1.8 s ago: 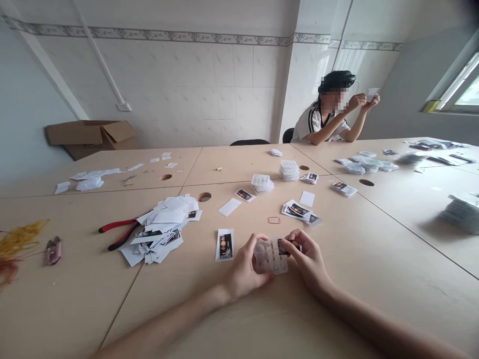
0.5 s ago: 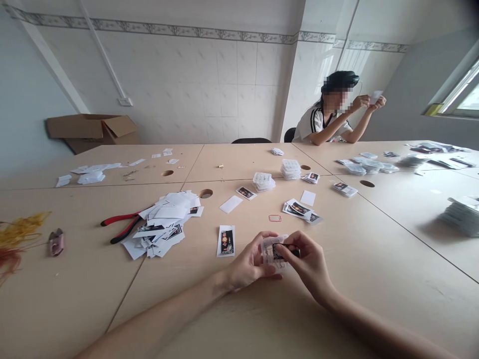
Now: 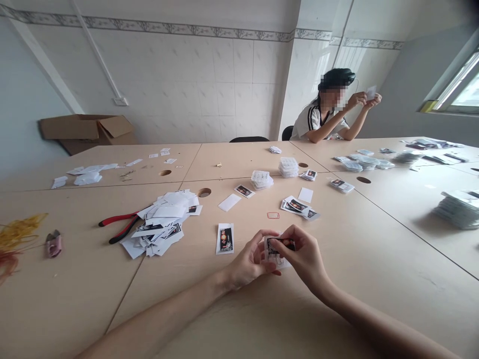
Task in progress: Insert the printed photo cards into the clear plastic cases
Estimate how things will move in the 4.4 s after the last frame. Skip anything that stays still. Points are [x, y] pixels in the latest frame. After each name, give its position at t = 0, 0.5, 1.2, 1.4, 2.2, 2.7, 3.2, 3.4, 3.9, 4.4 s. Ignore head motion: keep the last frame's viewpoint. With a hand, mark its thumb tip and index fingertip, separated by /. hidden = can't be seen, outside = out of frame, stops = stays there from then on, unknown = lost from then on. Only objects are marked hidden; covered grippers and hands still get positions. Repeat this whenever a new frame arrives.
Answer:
printed photo card: [281, 245] [280, 245] [279, 244] [280, 244] [279, 244] [279, 244] [279, 244] [279, 244] [274, 244] [270, 247]
left hand: [281, 268]/[279, 238] [279, 259]/[280, 239] [275, 248]/[279, 239] [275, 247]/[280, 239] [274, 246]/[279, 238] [274, 246]/[279, 238] [275, 246]/[280, 238] [274, 246]/[280, 238] [269, 241]/[273, 236] [260, 237]/[266, 240]
right hand: [275, 241]/[283, 245] [274, 240]/[283, 245] [273, 240]/[281, 245] [273, 240]/[280, 245] [272, 240]/[280, 245] [272, 240]/[280, 245] [273, 240]/[281, 245] [273, 240]/[280, 245] [273, 239]/[277, 245] [271, 244]/[271, 249]

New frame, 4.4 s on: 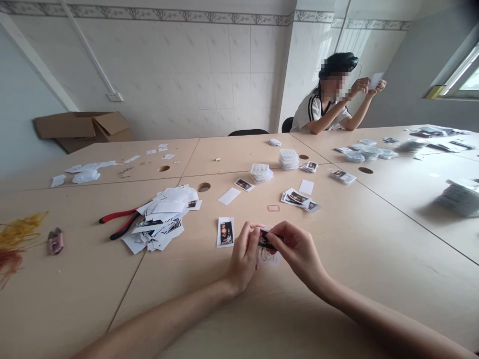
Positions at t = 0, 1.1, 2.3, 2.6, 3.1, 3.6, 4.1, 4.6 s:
right hand: [270, 237]/[270, 242] [271, 235]/[271, 240] [272, 235]/[280, 235] [271, 233]/[279, 234] [271, 235]/[279, 230] [272, 234]/[277, 228] [271, 234]/[276, 248] [272, 232]/[277, 248]

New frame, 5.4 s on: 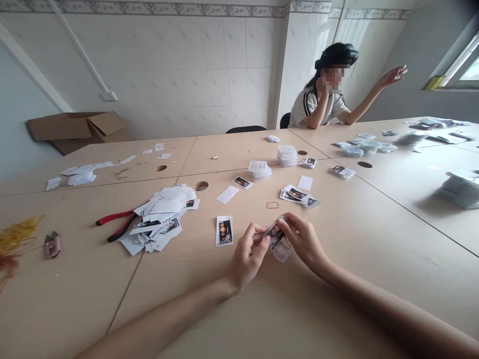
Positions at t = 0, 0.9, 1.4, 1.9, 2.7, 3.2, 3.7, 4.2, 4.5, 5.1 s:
left hand: [270, 238]/[270, 238] [269, 235]/[273, 233] [268, 232]/[269, 232] [268, 231]/[271, 232] [268, 232]/[272, 233] [266, 230]/[270, 232] [271, 238]/[272, 232] [266, 230]/[270, 236] [265, 229]/[270, 237] [274, 238]/[275, 236]
right hand: [278, 221]/[281, 231] [274, 229]/[275, 230] [271, 230]/[270, 227] [269, 241]/[271, 225] [267, 243]/[277, 229] [268, 240]/[270, 221] [271, 236]/[271, 210] [269, 239]/[276, 222] [269, 236]/[275, 222] [275, 229]/[272, 214]

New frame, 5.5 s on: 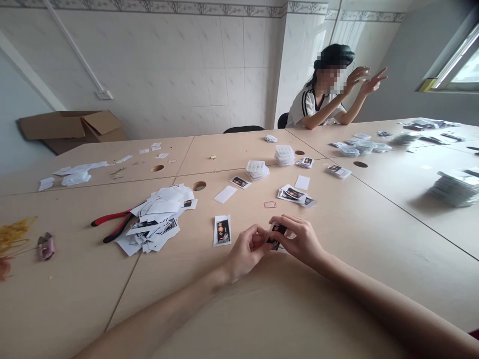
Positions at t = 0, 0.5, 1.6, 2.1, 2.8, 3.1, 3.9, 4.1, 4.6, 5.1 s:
clear plastic case: [278, 237] [279, 241] [275, 240] [281, 242] [270, 223] [272, 232] [275, 232] [275, 230] [278, 225] [282, 246]
printed photo card: [276, 235] [276, 243] [272, 246] [280, 250] [274, 232] [281, 238] [283, 237] [283, 236] [285, 220] [281, 233]
left hand: [275, 244]/[271, 243] [278, 251]/[276, 243] [279, 253]/[264, 250] [280, 248]/[279, 241] [270, 233]/[272, 225] [278, 246]/[278, 240] [279, 245]/[281, 239] [276, 243]/[280, 237] [279, 247]/[279, 233] [275, 241]/[280, 242]
right hand: [272, 232]/[271, 229] [276, 231]/[274, 236] [265, 242]/[278, 239] [273, 234]/[278, 235] [276, 227]/[271, 206] [279, 224]/[268, 207] [282, 221]/[268, 209] [285, 217]/[269, 208] [283, 216]/[279, 209] [272, 236]/[272, 236]

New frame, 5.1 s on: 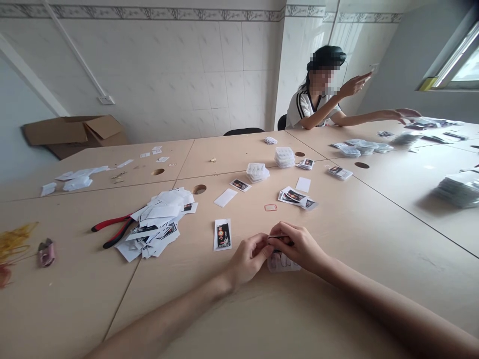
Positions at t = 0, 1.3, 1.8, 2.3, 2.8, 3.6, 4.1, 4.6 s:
clear plastic case: [283, 254] [272, 237] [276, 237] [302, 201] [373, 200] [385, 208] stops
printed photo card: [281, 240] [269, 229] [272, 230] [300, 197] [371, 195] [377, 203] stops
clear plastic case: [256, 169] [256, 169] [256, 169] [256, 169] [256, 169] [256, 169] [253, 173] [255, 227]
left hand: [276, 246]/[282, 247] [268, 239]/[270, 235] [271, 240]/[272, 235] [271, 238]/[276, 235] [267, 236]/[276, 241] [266, 243]/[271, 244] [264, 245]/[273, 250] [243, 229]/[243, 220]
right hand: [273, 241]/[273, 241] [275, 232]/[276, 230] [282, 219]/[281, 231] [295, 212]/[305, 181] [359, 200]/[388, 182] [266, 192]/[256, 190] [258, 179]/[255, 181] [271, 245]/[257, 247]

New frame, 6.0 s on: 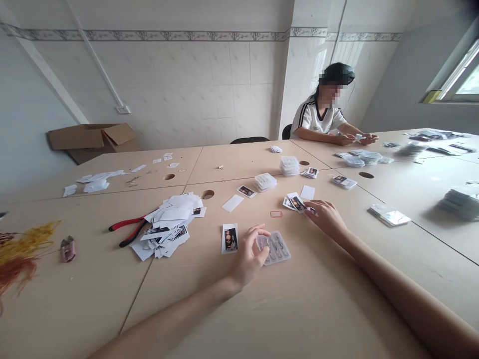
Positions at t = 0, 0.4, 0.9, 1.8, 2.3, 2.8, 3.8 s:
printed photo card: [297, 203] [298, 205] [312, 208] [273, 230] [272, 231] [270, 229] [282, 227]
left hand: [267, 248]/[271, 239] [266, 247]/[272, 240] [267, 244]/[272, 239] [275, 247]/[275, 227] [276, 247]/[272, 225] [276, 248]/[264, 220] [262, 249]/[264, 231]
right hand: [307, 210]/[303, 206] [301, 212]/[298, 205] [308, 207]/[303, 205] [278, 248]/[270, 240] [277, 251]/[271, 240] [281, 240]/[276, 242] [292, 216]/[291, 222]

